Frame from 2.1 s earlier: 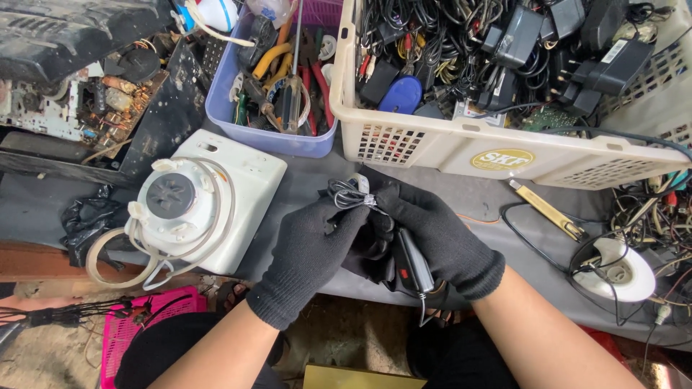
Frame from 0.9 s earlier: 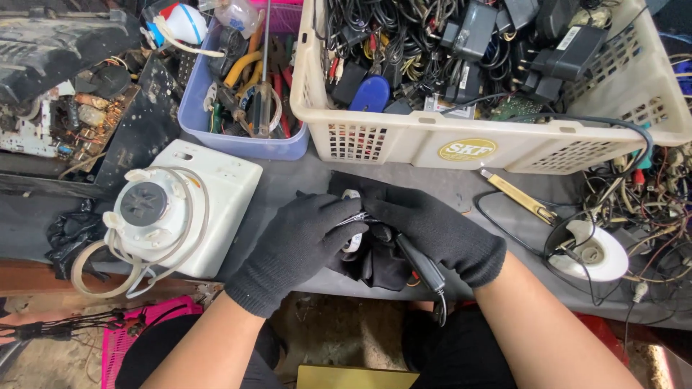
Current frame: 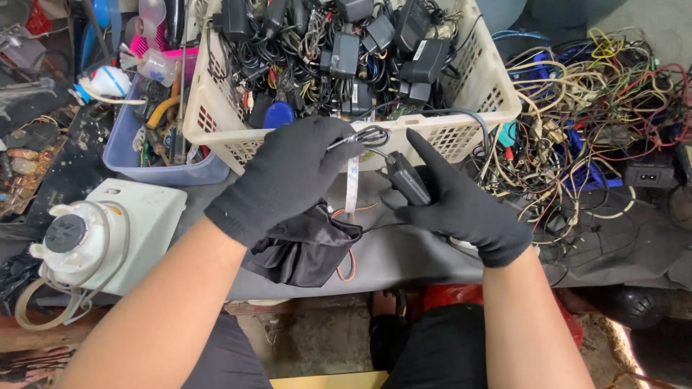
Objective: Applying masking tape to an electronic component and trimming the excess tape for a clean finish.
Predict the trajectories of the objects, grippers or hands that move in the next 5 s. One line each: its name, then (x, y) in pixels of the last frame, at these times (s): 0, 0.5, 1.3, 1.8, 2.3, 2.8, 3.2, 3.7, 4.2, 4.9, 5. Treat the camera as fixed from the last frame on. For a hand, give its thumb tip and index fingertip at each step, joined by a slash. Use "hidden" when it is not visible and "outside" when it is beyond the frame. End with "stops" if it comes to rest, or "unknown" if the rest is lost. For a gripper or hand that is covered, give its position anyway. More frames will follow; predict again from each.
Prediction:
black power cord with inline switch: (407, 178) (423, 145) (418, 152) (415, 149) (416, 159) (419, 151) (417, 149) (411, 147) (411, 146) (365, 109) (362, 108)
white and blue tape roll: (353, 184) (360, 160) (365, 156) (361, 160) (359, 160) stops
yellow utility knife: (422, 186) (422, 186) (422, 186) (422, 186) (422, 186) (422, 186) (400, 173) (387, 188) (399, 214) (374, 126) (370, 127)
left hand: (359, 144)/(355, 135) (359, 116)/(358, 107) (363, 114)/(359, 115) (363, 109)/(362, 115) (342, 135)/(356, 127) (358, 124)/(360, 109) (351, 115)/(355, 107) (352, 103)/(360, 109) stops
right hand: (400, 222)/(406, 131) (443, 157)/(488, 110) (345, 177)/(354, 167) (344, 175)/(348, 167) (339, 171)/(352, 157) (353, 215)/(358, 226) (386, 179)/(399, 163) (380, 191)/(382, 177) (396, 211)/(392, 199) (377, 116)/(379, 127) (376, 116)/(379, 127)

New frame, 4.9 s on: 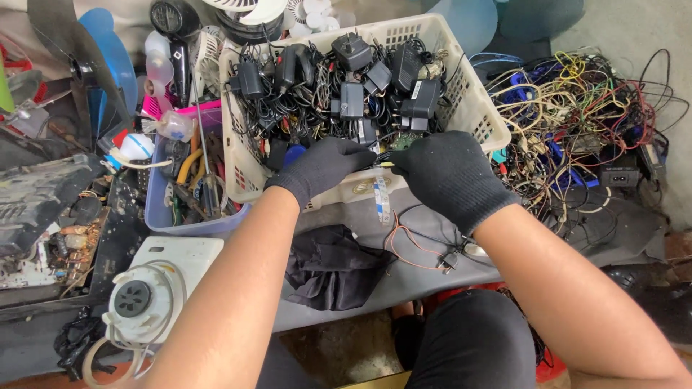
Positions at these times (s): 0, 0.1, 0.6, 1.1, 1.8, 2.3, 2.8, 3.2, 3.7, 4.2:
black power cord with inline switch: (387, 158) (385, 158) (383, 158) (386, 159) (384, 156) (387, 161) (419, 185) (426, 191) stops
yellow utility knife: (389, 164) (386, 165) (387, 164) (390, 165) (389, 163) (393, 167) (424, 168) (478, 195) (446, 163) (417, 244)
right hand: (402, 167)/(403, 174) (401, 167)/(404, 174) (407, 170)/(403, 167) (414, 173)/(415, 168) (408, 170)/(405, 171) (412, 169)/(411, 173) (421, 175)/(419, 168) (470, 192)/(455, 192) (452, 161)/(442, 184) (425, 239)/(416, 229)

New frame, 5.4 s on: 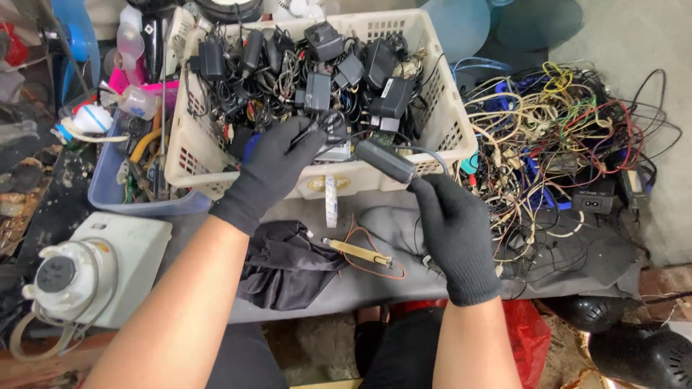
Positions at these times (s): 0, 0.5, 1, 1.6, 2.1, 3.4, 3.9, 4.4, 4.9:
black power cord with inline switch: (384, 161) (282, 206) (209, 238) (194, 229) (165, 212) (219, 239) (216, 240) (231, 250) (219, 228)
left hand: (324, 137)/(324, 132) (241, 227)/(243, 232) (207, 263)/(210, 259) (200, 238)/(195, 201) (161, 238)/(158, 202) (206, 233)/(217, 229) (200, 239)/(215, 236) (216, 248)/(226, 247) (219, 235)/(224, 239)
right hand: (416, 185)/(411, 186) (322, 214)/(305, 231) (229, 213)/(221, 229) (200, 213)/(196, 224) (239, 217)/(240, 231) (217, 221)/(224, 207) (227, 209)/(225, 218) (231, 212)/(230, 206) (200, 223)/(208, 206)

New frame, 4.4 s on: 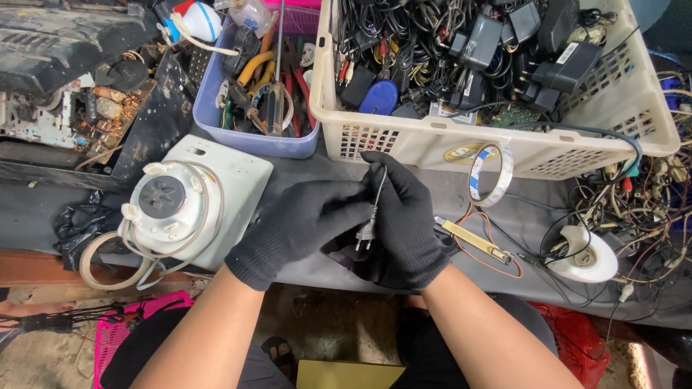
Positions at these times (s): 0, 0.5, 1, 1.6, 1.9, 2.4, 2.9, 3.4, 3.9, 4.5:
black power cord with inline switch: (372, 211) (361, 182) (365, 193) (348, 192) (344, 197) (344, 201) (349, 202) stops
left hand: (370, 205)/(369, 206) (357, 190)/(356, 196) (352, 191)/(348, 199) (340, 195)/(353, 176) (342, 199)/(358, 182) (337, 203)/(356, 190) (348, 216)/(346, 202) (352, 206)/(350, 200) (347, 196)/(346, 194) (355, 210)/(358, 187)
right hand: (375, 165)/(367, 158) (356, 170)/(350, 152) (369, 165)/(354, 176) (352, 197)/(342, 181) (338, 199)/(336, 203) (338, 198)/(341, 200) (337, 206)/(336, 199) (350, 197)/(336, 189) (354, 201)/(347, 190) (358, 194)/(350, 190)

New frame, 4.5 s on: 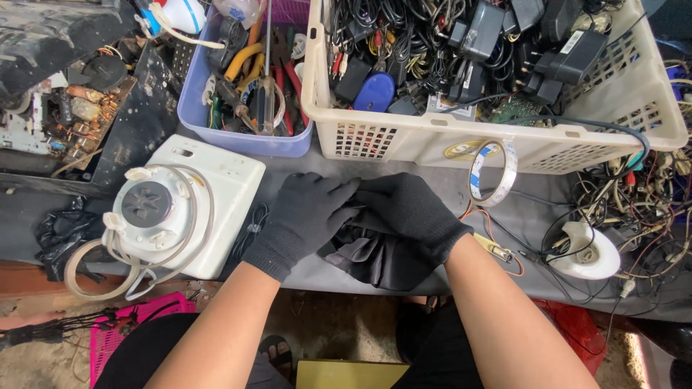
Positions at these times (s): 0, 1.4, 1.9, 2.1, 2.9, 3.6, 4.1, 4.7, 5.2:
left hand: (353, 211)/(356, 186) (346, 200)/(342, 191) (348, 204)/(346, 190) (351, 205)/(349, 191) (350, 203)/(360, 184) (344, 206)/(353, 189) (348, 208)/(354, 191) (336, 214)/(340, 197) (339, 209)/(345, 195)
right hand: (356, 195)/(348, 190) (364, 202)/(364, 191) (368, 199)/(365, 193) (369, 197)/(367, 192) (368, 195)/(366, 184) (368, 199)/(366, 190) (370, 196)/(365, 189) (368, 208)/(377, 185) (551, 140)/(546, 139)

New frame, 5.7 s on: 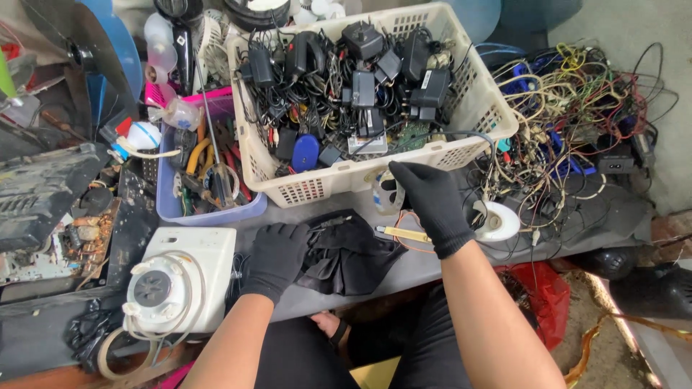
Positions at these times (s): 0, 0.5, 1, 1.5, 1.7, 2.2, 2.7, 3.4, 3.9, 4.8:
black power cord with inline switch: (318, 226) (316, 226) (316, 224) (316, 218) (321, 210) (341, 215) (345, 217) (347, 229) stops
white and blue tape roll: (388, 191) (399, 192) (398, 190) (343, 251) (335, 237) (349, 240) (350, 243) (357, 261) stops
left hand: (304, 243)/(305, 229) (304, 243)/(306, 228) (305, 242)/(306, 229) (307, 234)/(305, 222) (320, 221)/(317, 215) (340, 227)/(336, 215) (339, 230)/(338, 219) (341, 239)/(338, 227) (347, 238)/(348, 233) (347, 231)/(347, 224)
right hand: (390, 161)/(395, 164) (397, 164)/(399, 169) (393, 169)/(394, 178) (337, 236)/(336, 243) (337, 226)/(335, 234) (351, 217)/(349, 219) (347, 222)/(347, 224) (357, 228)/(353, 228) (356, 231)/(354, 232) (356, 244)/(362, 228)

